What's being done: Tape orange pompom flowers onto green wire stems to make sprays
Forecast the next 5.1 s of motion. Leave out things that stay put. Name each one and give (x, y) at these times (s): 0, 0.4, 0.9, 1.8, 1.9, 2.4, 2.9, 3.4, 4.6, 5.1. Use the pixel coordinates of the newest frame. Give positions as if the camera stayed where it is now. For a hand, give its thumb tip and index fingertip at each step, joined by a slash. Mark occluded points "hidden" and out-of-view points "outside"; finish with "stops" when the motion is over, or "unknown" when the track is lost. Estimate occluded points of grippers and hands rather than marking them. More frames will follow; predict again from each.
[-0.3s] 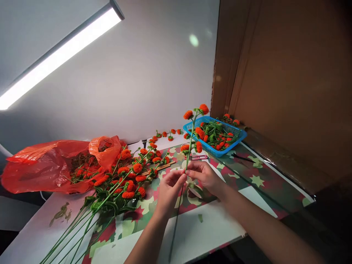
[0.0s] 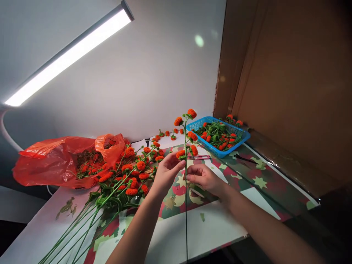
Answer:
green stem with orange pompom flowers: (186, 163) (184, 164) (184, 164) (179, 165) (181, 163) (179, 165) stops
left hand: (185, 162)/(183, 154) (183, 165)/(176, 153) (185, 169)/(184, 163) (182, 169)/(186, 165) (183, 169)/(186, 166) (181, 168)/(185, 167) (182, 170)/(186, 169) (182, 171)/(185, 167) stops

